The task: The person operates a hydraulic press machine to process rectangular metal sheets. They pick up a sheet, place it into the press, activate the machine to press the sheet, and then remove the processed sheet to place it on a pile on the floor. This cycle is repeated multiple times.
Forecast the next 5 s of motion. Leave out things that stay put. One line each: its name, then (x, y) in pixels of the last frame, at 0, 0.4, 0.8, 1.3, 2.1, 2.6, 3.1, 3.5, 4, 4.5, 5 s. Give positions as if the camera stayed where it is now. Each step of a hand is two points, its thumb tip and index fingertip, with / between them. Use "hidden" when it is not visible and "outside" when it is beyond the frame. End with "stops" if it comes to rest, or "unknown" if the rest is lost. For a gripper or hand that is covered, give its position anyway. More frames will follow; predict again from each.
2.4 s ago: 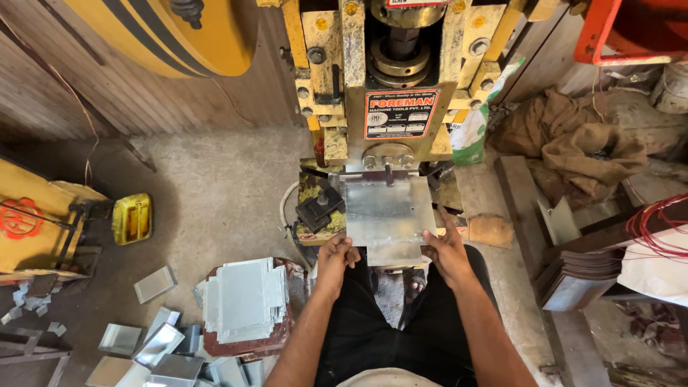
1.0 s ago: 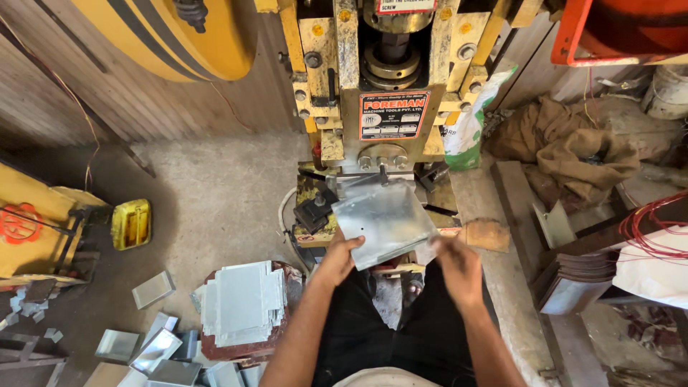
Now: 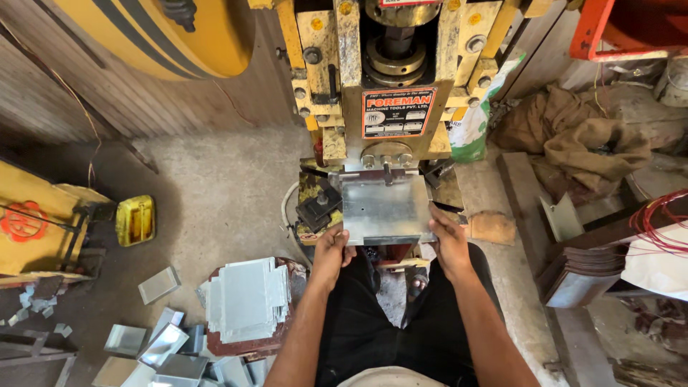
notched metal sheet: (386, 207) (387, 208) (386, 200) (382, 204) (382, 202) (387, 195) (395, 238) (386, 200) (387, 192) (386, 195) (380, 208)
left hand: (346, 231)/(354, 229) (331, 224)/(353, 227) (335, 218)/(360, 229) (348, 227)/(347, 217) (376, 283)/(387, 278) (390, 203)/(395, 224) (339, 215)/(364, 219) (364, 232)/(346, 206) (357, 220)/(346, 197) (358, 217)/(334, 210) (349, 245)/(340, 215)
right hand: (432, 222)/(429, 208) (443, 208)/(430, 208) (426, 198)/(419, 197) (400, 236)/(398, 233) (394, 235)/(396, 234) (417, 232)/(412, 229) (461, 220)/(444, 199) (404, 228)/(423, 193) (408, 217)/(424, 193) (408, 217)/(430, 194) (428, 226)/(421, 212)

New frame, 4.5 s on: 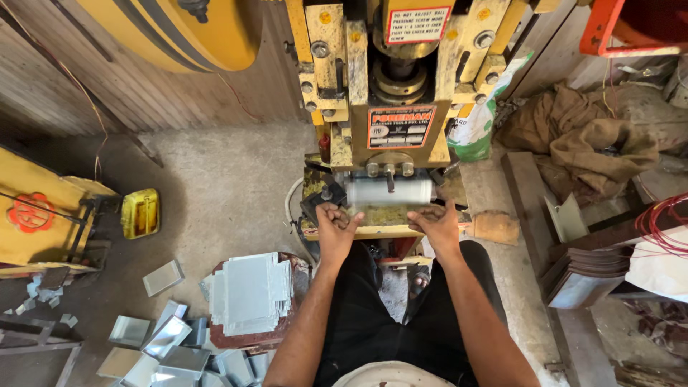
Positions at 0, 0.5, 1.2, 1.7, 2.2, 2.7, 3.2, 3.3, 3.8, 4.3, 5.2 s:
notched metal sheet: (390, 192) (383, 206) (269, 310) hidden hidden hidden hidden hidden hidden hidden hidden
notched metal sheet: (248, 292) (248, 292) (248, 292) (248, 292) (251, 290) (244, 288) (260, 229) (307, 228) (387, 236) (391, 222) (392, 200)
left hand: (361, 214)/(338, 206) (352, 242)/(344, 212) (268, 334)/(275, 348) (236, 319)/(241, 323) (240, 306)/(251, 320) (230, 299)/(228, 315) (243, 260)/(245, 258) (271, 268)/(272, 259) (366, 257)/(379, 249) (352, 239)/(360, 241) (328, 221)/(355, 219)
right hand: (411, 214)/(434, 192) (431, 223)/(425, 210) (313, 311)/(305, 300) (325, 292)/(320, 288) (365, 278)/(360, 278) (366, 278)/(361, 277) (377, 273)/(370, 277) (385, 256)/(365, 273) (438, 250)/(429, 245) (432, 245)/(432, 235) (456, 218)/(436, 213)

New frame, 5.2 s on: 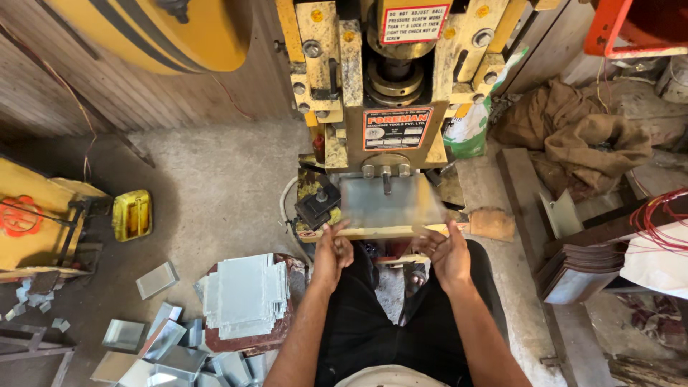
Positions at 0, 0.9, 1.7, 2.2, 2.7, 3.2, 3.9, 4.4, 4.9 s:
notched metal sheet: (388, 201) (396, 221) (385, 214) (386, 208) (386, 201) (415, 208) (383, 204) (384, 204) (389, 202)
left hand: (323, 224)/(350, 222) (373, 237)/(371, 225) (346, 239)/(354, 234) (330, 222)/(353, 226) (329, 224)/(362, 223) (375, 235)/(381, 229) (358, 236)/(356, 224) (386, 271)/(387, 274) (395, 223)/(398, 240)
right hand: (454, 221)/(433, 216) (454, 254)/(443, 249) (428, 244)/(430, 223) (440, 215)/(427, 209) (423, 205)/(419, 203) (425, 236)/(435, 220) (393, 237)/(384, 240) (395, 236)/(392, 237) (448, 228)/(424, 226)

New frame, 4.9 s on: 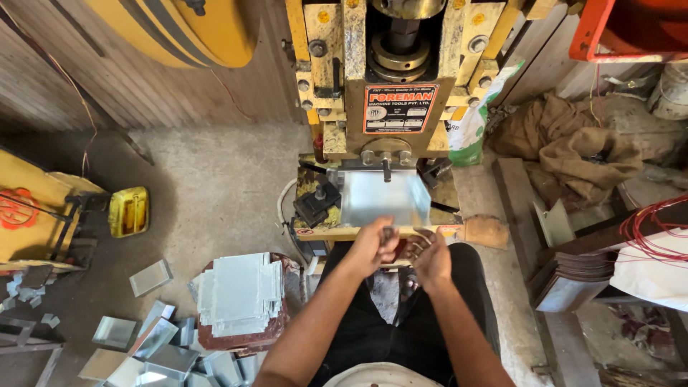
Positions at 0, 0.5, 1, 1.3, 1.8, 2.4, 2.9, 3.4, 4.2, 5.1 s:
notched metal sheet: (385, 199) (394, 206) (387, 194) (380, 191) (382, 191) (385, 194) (379, 216) (295, 285) hidden hidden
notched metal sheet: (240, 292) (240, 292) (240, 292) (240, 292) (240, 292) (240, 292) (240, 292) (240, 292) (223, 295) (202, 306)
left hand: (390, 221)/(393, 237) (336, 223)/(351, 213) (355, 225)/(347, 205) (345, 222)/(339, 206) (346, 220)/(342, 203) (347, 216)/(335, 202) (328, 226)/(320, 219) (287, 304)/(287, 319) (277, 291)/(266, 269) (205, 320)/(209, 327)
right hand: (442, 228)/(418, 225) (408, 222)/(439, 209) (400, 221)/(423, 198) (403, 221)/(419, 199) (404, 219)/(421, 197) (404, 217)/(425, 195) (416, 224)/(412, 212) (329, 292)/(322, 276) (316, 285)/(311, 281) (318, 284)/(314, 285)

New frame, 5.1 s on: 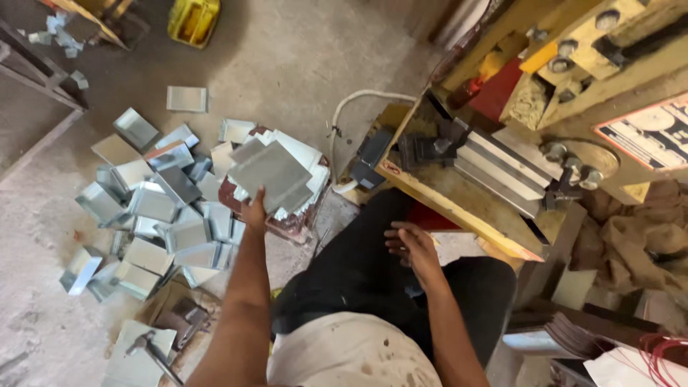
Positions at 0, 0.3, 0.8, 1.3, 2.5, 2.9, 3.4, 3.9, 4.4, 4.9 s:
notched metal sheet: (271, 175) (302, 154) (508, 272) (539, 233) (550, 224) (548, 220) (540, 223) (546, 208) (550, 208) (535, 200)
left hand: (264, 187)/(261, 193) (295, 171)/(295, 172) (483, 275)/(507, 277) (472, 223)/(473, 216) (469, 187)/(481, 196) (489, 206)/(505, 205) (483, 225)/(487, 208) (475, 209)/(481, 213) (472, 192)/(482, 208) (479, 185)/(484, 205)
right hand: (405, 234)/(396, 229) (429, 242)/(419, 234) (563, 287)/(516, 269) (544, 274)/(542, 254) (599, 264)/(575, 239) (577, 246)/(569, 234) (588, 291)/(593, 280) (554, 254)/(569, 235) (581, 252)/(566, 236) (585, 222)/(564, 216)

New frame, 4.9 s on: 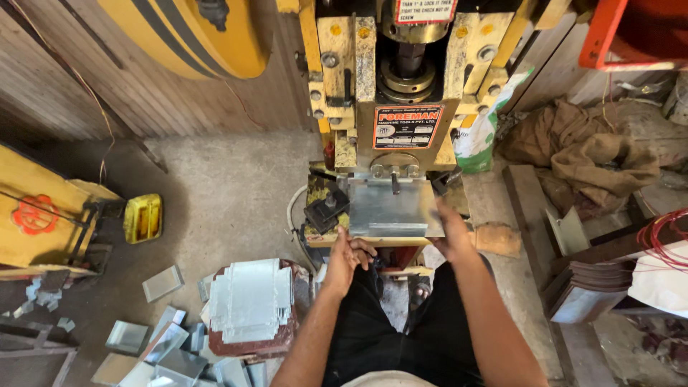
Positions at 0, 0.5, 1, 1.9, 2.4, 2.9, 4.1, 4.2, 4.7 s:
notched metal sheet: (393, 209) (387, 213) (388, 209) (392, 212) (400, 214) (391, 199) (396, 235) (390, 247) (251, 342)
left hand: (337, 227)/(361, 236) (360, 237)/(362, 231) (359, 238)/(351, 224) (394, 230)/(400, 246) (352, 231)/(365, 219) (363, 226)/(352, 205) (345, 250)/(357, 252) (342, 268)/(354, 279) (249, 364)/(258, 370)
right hand: (440, 200)/(429, 205) (401, 244)/(395, 243) (399, 240)/(395, 242) (445, 237)/(419, 238) (420, 230)/(443, 212) (407, 225)/(430, 197) (432, 236)/(437, 226) (424, 252)/(432, 237) (310, 323)/(302, 316)

